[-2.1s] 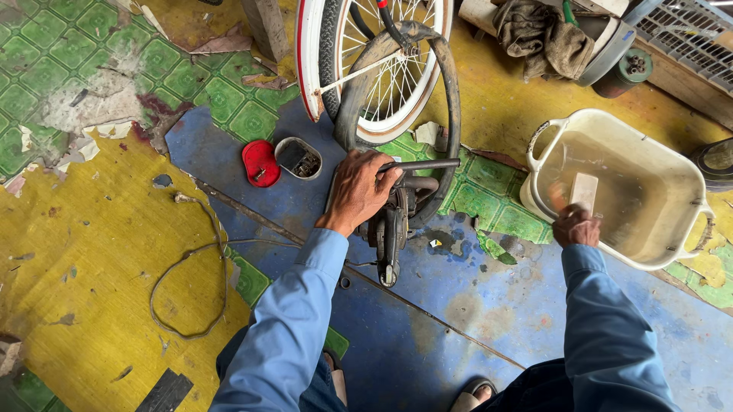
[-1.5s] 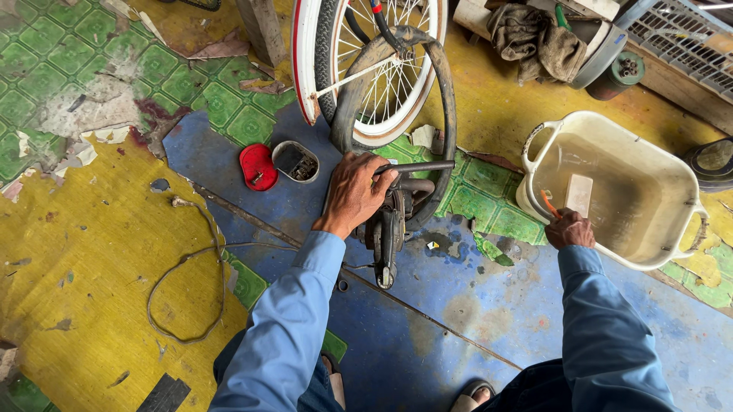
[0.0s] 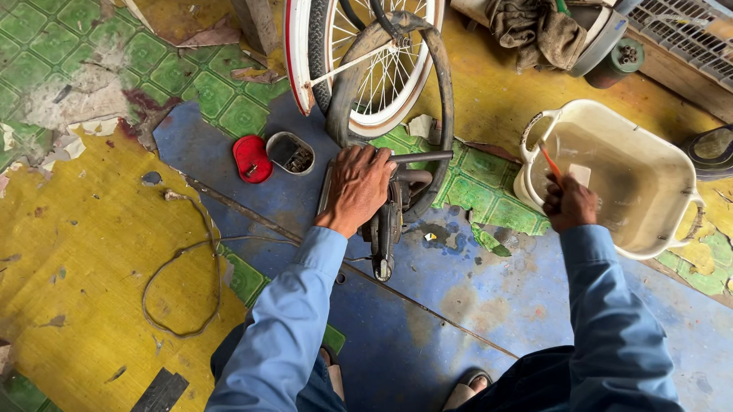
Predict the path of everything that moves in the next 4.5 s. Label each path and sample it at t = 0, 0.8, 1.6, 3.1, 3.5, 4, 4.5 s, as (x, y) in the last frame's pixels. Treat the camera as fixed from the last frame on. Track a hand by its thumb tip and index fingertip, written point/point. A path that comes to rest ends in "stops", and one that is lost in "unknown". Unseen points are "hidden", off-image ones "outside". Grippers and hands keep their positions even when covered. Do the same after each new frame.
orange toothbrush: (551, 164) (464, 186) (409, 200) (408, 202) (409, 201) (490, 155) (439, 121)
left hand: (392, 165)/(385, 158) (392, 165)/(390, 153) (394, 167)/(390, 154) (393, 170)/(391, 156) (394, 170)/(390, 157) (389, 154)/(387, 141) (393, 165)/(392, 158)
right hand: (566, 168)/(547, 173) (476, 186)/(473, 194) (428, 208)/(426, 203) (426, 207)/(422, 201) (429, 208)/(423, 202) (493, 178)/(487, 183) (449, 153)/(454, 145)

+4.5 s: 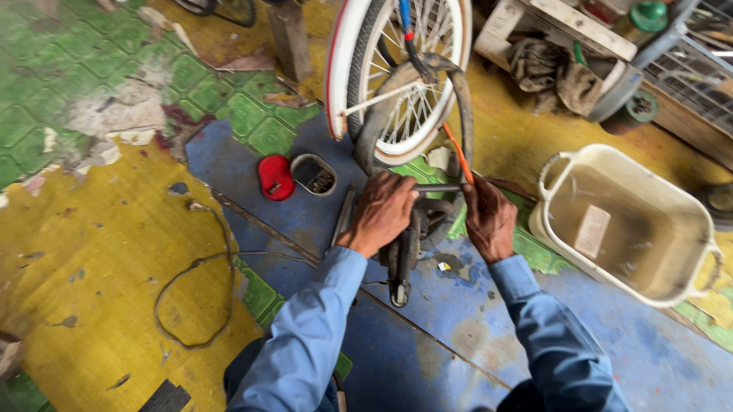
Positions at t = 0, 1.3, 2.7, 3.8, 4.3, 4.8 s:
orange toothbrush: (459, 154) (454, 156) stops
left hand: (413, 192)/(412, 185) (412, 193)/(411, 186) (406, 194)/(403, 184) outside unknown

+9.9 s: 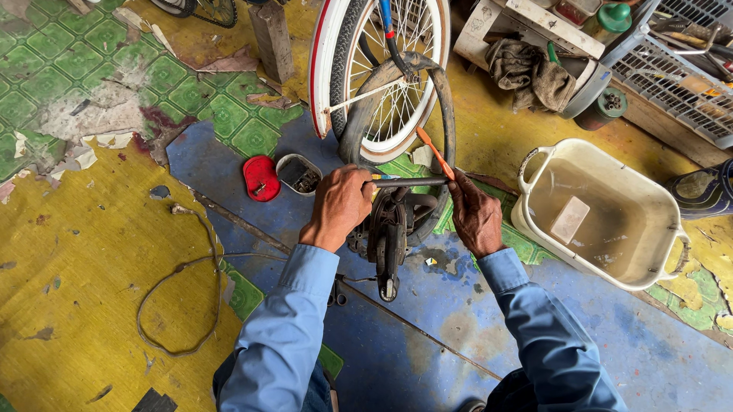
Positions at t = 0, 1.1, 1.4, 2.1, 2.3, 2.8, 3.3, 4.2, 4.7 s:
orange toothbrush: (436, 154) (435, 158) (433, 160) (433, 161) (432, 161) (432, 160) (429, 163) (544, 216) (546, 217)
left hand: (371, 185)/(366, 184) (400, 189)/(388, 182) (402, 192)/(387, 184) (404, 191)/(388, 183) (403, 192)/(388, 183) (400, 192)/(386, 183) (399, 190)/(390, 176) (399, 191)/(396, 180) (398, 191)/(395, 180)
right hand: (452, 184)/(455, 169) (451, 187)/(454, 174) (449, 189)/(452, 174) (448, 189)/(450, 173) (447, 190)/(449, 173) (445, 191)/(447, 175) (448, 193)/(447, 173) (547, 211)/(554, 221) (551, 217)/(552, 229)

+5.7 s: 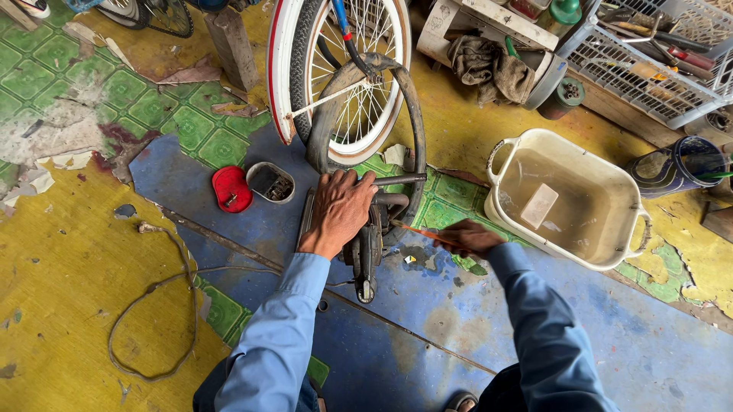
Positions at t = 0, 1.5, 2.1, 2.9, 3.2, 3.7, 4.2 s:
orange toothbrush: (421, 232) (386, 222) (387, 221) (474, 161) (434, 144) (408, 151) (410, 151)
right hand: (439, 233)/(438, 249) (406, 227)/(405, 224) (407, 227)/(407, 224) (493, 183)/(490, 190) (444, 175)/(442, 171) (425, 178)/(429, 168) (425, 178)/(428, 168)

